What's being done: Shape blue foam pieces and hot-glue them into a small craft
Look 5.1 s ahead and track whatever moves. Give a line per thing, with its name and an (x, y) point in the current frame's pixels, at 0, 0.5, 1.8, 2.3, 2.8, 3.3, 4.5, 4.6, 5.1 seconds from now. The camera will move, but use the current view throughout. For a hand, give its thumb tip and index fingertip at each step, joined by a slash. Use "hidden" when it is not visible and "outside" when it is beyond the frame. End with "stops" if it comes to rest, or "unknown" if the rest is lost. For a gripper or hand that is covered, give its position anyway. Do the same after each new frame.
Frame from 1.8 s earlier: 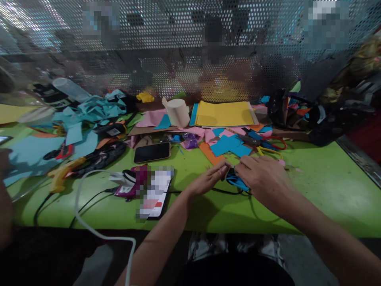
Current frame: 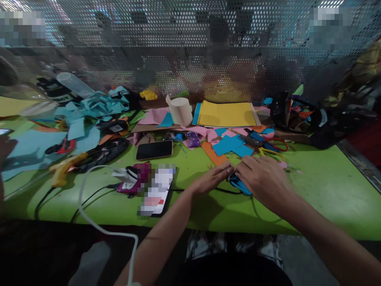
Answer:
left hand: (234, 170)/(235, 177) (234, 170)/(236, 177) (230, 166)/(236, 165) stops
right hand: (238, 171)/(243, 174) (239, 170)/(241, 172) (243, 166)/(238, 163) (244, 169)/(236, 166) (242, 167)/(240, 166) (241, 168)/(238, 166) (241, 168)/(237, 170) stops

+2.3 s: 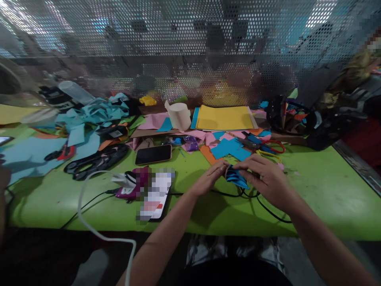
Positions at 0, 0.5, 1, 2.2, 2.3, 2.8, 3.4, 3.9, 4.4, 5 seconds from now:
right hand: (241, 171)/(233, 169) (239, 170)/(237, 169) (238, 171)/(235, 169) (238, 171)/(234, 172) (238, 171)/(234, 173) (236, 171)/(234, 172) (240, 171)/(236, 171) (241, 173)/(232, 173) (240, 173)/(228, 171) (265, 165)/(263, 165)

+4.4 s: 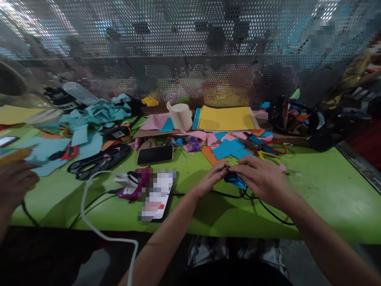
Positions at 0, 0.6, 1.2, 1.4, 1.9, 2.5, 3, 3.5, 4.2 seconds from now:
pink hot glue gun: (280, 168) (280, 168) (277, 173) (278, 172) (287, 168) (279, 179) (266, 182) (262, 183) (263, 184)
right hand: (242, 174)/(230, 171) (267, 166)/(265, 166) (274, 177)/(282, 179) (277, 179)/(281, 178) (287, 176)/(289, 171) (272, 189)/(265, 185) (260, 190)/(261, 190) (255, 191)/(261, 192) (256, 192)/(265, 194)

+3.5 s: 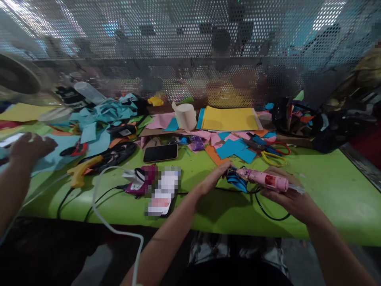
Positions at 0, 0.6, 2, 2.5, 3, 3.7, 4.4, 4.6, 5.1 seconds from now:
pink hot glue gun: (266, 180) (267, 181) (284, 166) stops
right hand: (259, 189)/(265, 191) (259, 190)/(268, 193) (278, 168)/(286, 181) (272, 174)/(268, 173) (241, 175)/(238, 177) (241, 175)/(239, 177) (242, 174)/(240, 175) (246, 172)/(242, 174) (247, 171)/(243, 175)

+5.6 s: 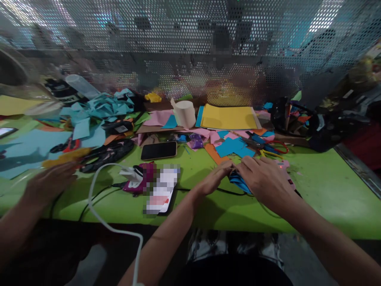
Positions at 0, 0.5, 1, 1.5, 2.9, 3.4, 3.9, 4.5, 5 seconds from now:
blue layered foam craft: (239, 182) (239, 181) (240, 182) (239, 180) (243, 173) stops
left hand: (231, 167)/(237, 174) (232, 166)/(236, 174) (231, 167)/(236, 174) (231, 167)/(236, 174) (232, 177)/(237, 169) stops

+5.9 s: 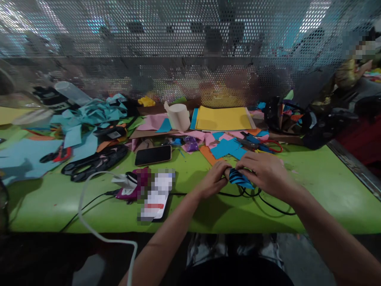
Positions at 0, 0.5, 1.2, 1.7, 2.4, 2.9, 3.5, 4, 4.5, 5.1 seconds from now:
left hand: (226, 180)/(233, 173) (228, 180)/(231, 177) (227, 180)/(231, 177) (227, 180)/(234, 173) (228, 179)/(233, 174) (228, 179)/(232, 175) (228, 179)/(231, 176) (228, 179)/(232, 175) (228, 183)/(234, 171) (230, 171)/(233, 172)

